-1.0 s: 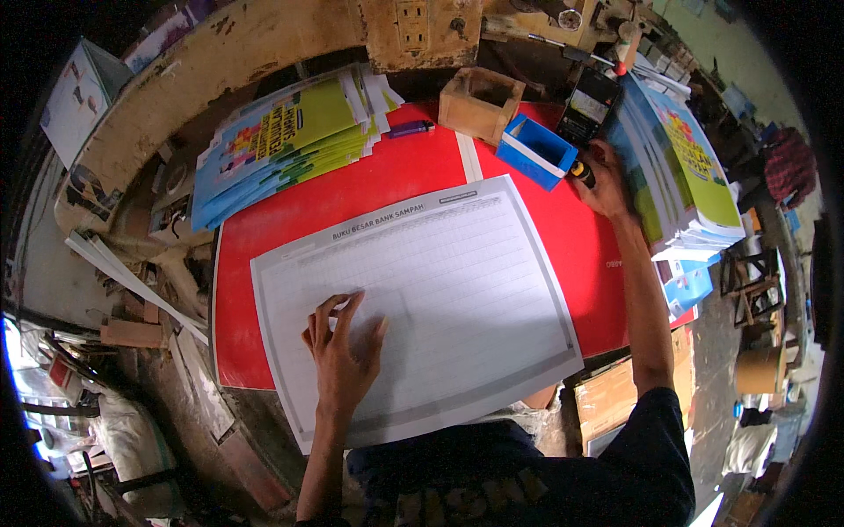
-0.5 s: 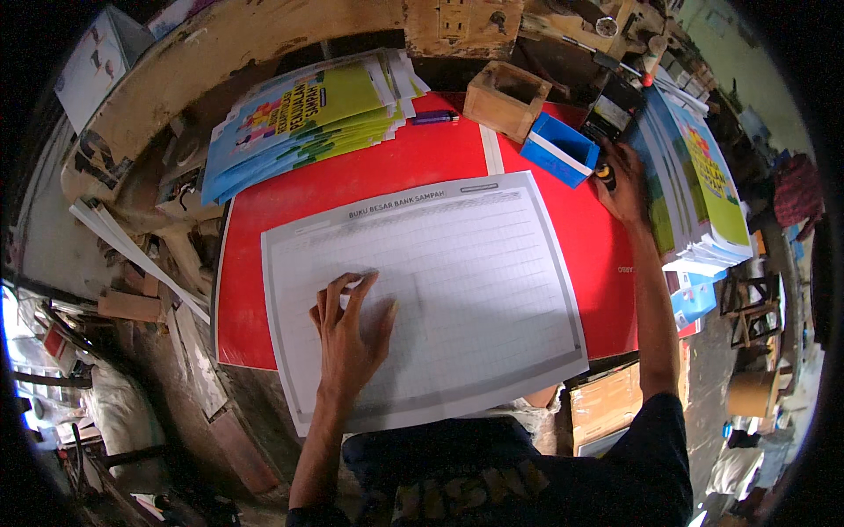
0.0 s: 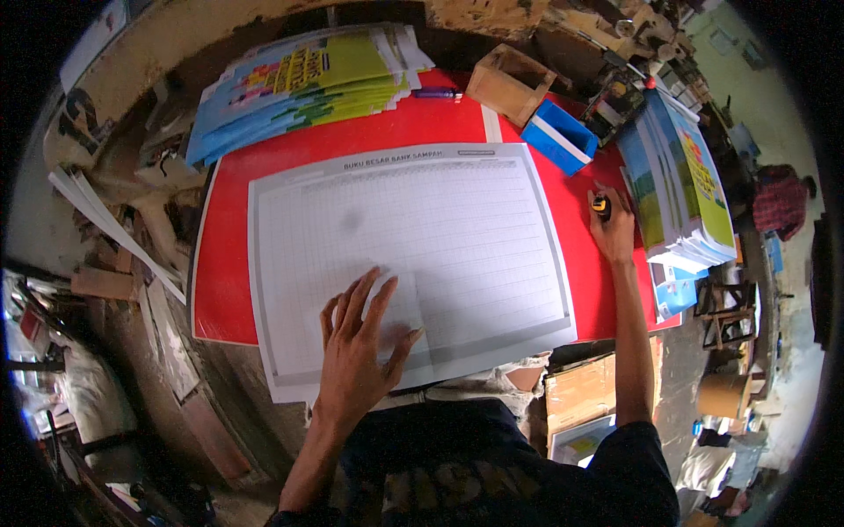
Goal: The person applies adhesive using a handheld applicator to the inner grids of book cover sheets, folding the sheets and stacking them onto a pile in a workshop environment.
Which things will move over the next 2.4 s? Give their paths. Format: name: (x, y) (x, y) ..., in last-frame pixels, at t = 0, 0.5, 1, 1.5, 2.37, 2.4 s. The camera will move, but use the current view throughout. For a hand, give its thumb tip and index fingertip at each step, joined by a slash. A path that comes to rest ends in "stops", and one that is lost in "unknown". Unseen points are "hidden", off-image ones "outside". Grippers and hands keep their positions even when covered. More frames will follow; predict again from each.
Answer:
black and yellow glue applicator: (601, 207) (480, 311) (457, 277) (453, 261) (452, 279) (452, 279)
left hand: (413, 332)/(392, 277) (443, 354)/(377, 264) (444, 341)/(371, 262) unknown
right hand: (592, 196)/(598, 185) (470, 325)/(463, 296) (453, 297)/(433, 265) (440, 281)/(434, 249) (442, 299)/(430, 263) (438, 300)/(431, 262)

